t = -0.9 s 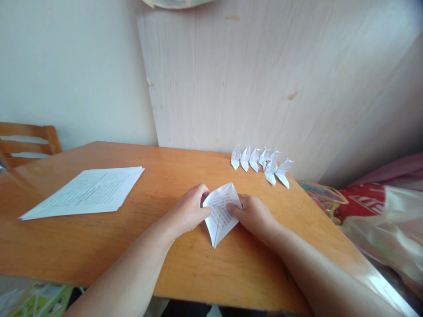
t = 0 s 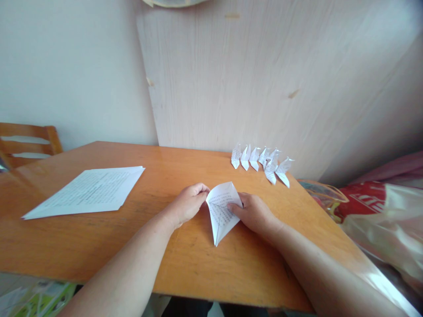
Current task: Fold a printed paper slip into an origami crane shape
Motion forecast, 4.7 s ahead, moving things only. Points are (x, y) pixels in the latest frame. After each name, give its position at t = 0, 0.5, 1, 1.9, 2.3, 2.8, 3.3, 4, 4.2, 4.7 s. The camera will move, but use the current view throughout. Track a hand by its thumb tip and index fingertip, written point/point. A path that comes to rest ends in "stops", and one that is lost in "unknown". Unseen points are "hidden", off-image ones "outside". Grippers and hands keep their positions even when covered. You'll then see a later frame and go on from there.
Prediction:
left hand: (211, 193)/(213, 198) (215, 200)/(217, 201) (218, 203)/(217, 205) stops
right hand: (232, 206)/(229, 206) (231, 206)/(231, 209) (230, 205)/(236, 210) (225, 195)/(223, 195) (228, 192)/(227, 195) (232, 191)/(229, 191) (246, 191)/(242, 187) (246, 213)/(243, 215) (244, 213)/(241, 213) (240, 214)/(241, 217)

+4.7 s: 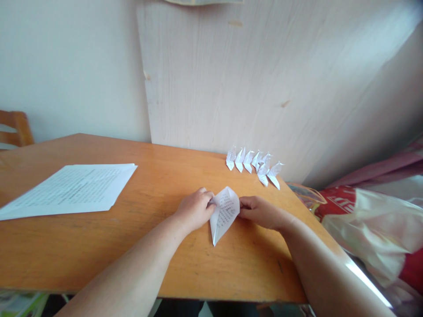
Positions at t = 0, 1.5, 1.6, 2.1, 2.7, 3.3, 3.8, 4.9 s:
left hand: (214, 205)/(212, 207) (222, 207)/(216, 205) (223, 211)/(217, 205) (217, 216)/(218, 207) (213, 214)/(220, 206) (212, 213)/(223, 205) (210, 213)/(224, 209) (213, 214)/(216, 208)
right hand: (237, 214)/(238, 217) (229, 210)/(237, 214) (229, 210)/(237, 213) (238, 197)/(236, 197) (232, 191)/(232, 193) (234, 194)/(238, 196) (236, 194)/(238, 195) (230, 214)/(224, 201)

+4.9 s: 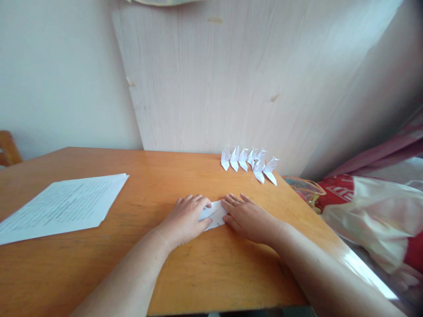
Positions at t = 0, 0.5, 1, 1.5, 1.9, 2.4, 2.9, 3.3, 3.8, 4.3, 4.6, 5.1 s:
left hand: (208, 219)/(211, 212) (209, 220)/(215, 214) (209, 222)/(213, 211) (203, 215)/(212, 215) (200, 218)/(213, 214) (196, 221)/(210, 215) (202, 218)/(213, 207) (186, 226)/(206, 218) (171, 239)/(193, 234) (220, 245)/(226, 226) (213, 236)/(222, 228) (202, 218)/(213, 218)
right hand: (227, 218)/(220, 204) (228, 216)/(221, 205) (224, 225)/(212, 211) (222, 229)/(215, 214) (223, 230)/(215, 214) (223, 231)/(214, 214) (223, 231)/(216, 217) (223, 230)/(215, 217) (225, 230)/(221, 225) (224, 230)/(214, 222) (226, 226)/(222, 223) (229, 226)/(213, 220)

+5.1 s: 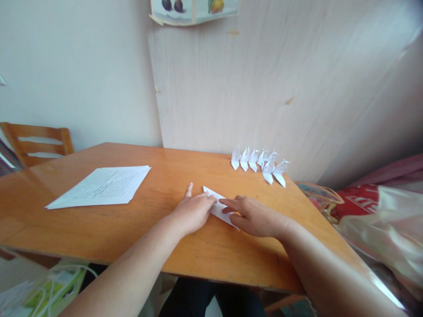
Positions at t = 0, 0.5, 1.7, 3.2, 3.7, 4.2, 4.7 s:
left hand: (209, 206)/(219, 208) (219, 204)/(220, 207) (225, 209)/(218, 207) (228, 229)/(223, 203) (222, 214)/(221, 203) (226, 223)/(221, 204) (226, 226)/(221, 205)
right hand: (232, 215)/(219, 209) (230, 215)/(216, 210) (238, 225)/(235, 224) (231, 235)/(228, 239) (240, 223)/(234, 225) (235, 233)/(230, 237) (235, 235)/(228, 238)

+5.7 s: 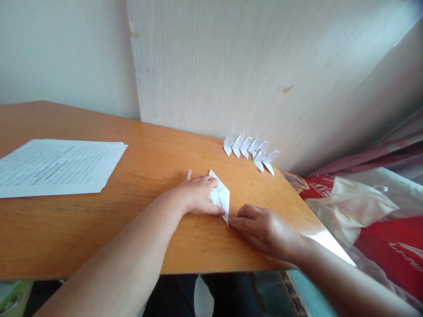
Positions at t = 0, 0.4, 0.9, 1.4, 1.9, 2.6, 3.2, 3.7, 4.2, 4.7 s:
left hand: (227, 215)/(220, 192) (227, 216)/(220, 192) (226, 217)/(219, 191) (228, 219)/(219, 193) (228, 221)/(219, 192) (226, 225)/(220, 192) (226, 226)/(220, 191) (226, 225)/(219, 191) (224, 225)/(220, 186) (227, 216)/(220, 184)

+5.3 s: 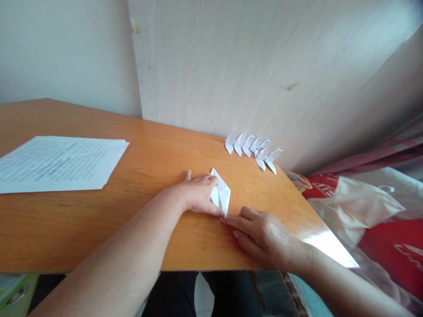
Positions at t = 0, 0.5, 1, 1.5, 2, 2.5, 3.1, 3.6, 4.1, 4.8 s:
left hand: (227, 219)/(220, 188) (227, 219)/(220, 188) (226, 219)/(220, 189) (226, 218)/(220, 189) (226, 217)/(221, 187) (225, 219)/(222, 189) (226, 220)/(225, 190) (225, 219)/(226, 188) (221, 215)/(223, 185) (212, 195)/(221, 186)
right hand: (239, 235)/(224, 223) (240, 236)/(225, 226) (240, 232)/(226, 226) (237, 231)/(229, 231) (236, 235)/(228, 235) (234, 212)/(221, 199) (238, 218)/(224, 215) (221, 211)/(212, 203) (219, 207)/(210, 201) (227, 213)/(214, 211)

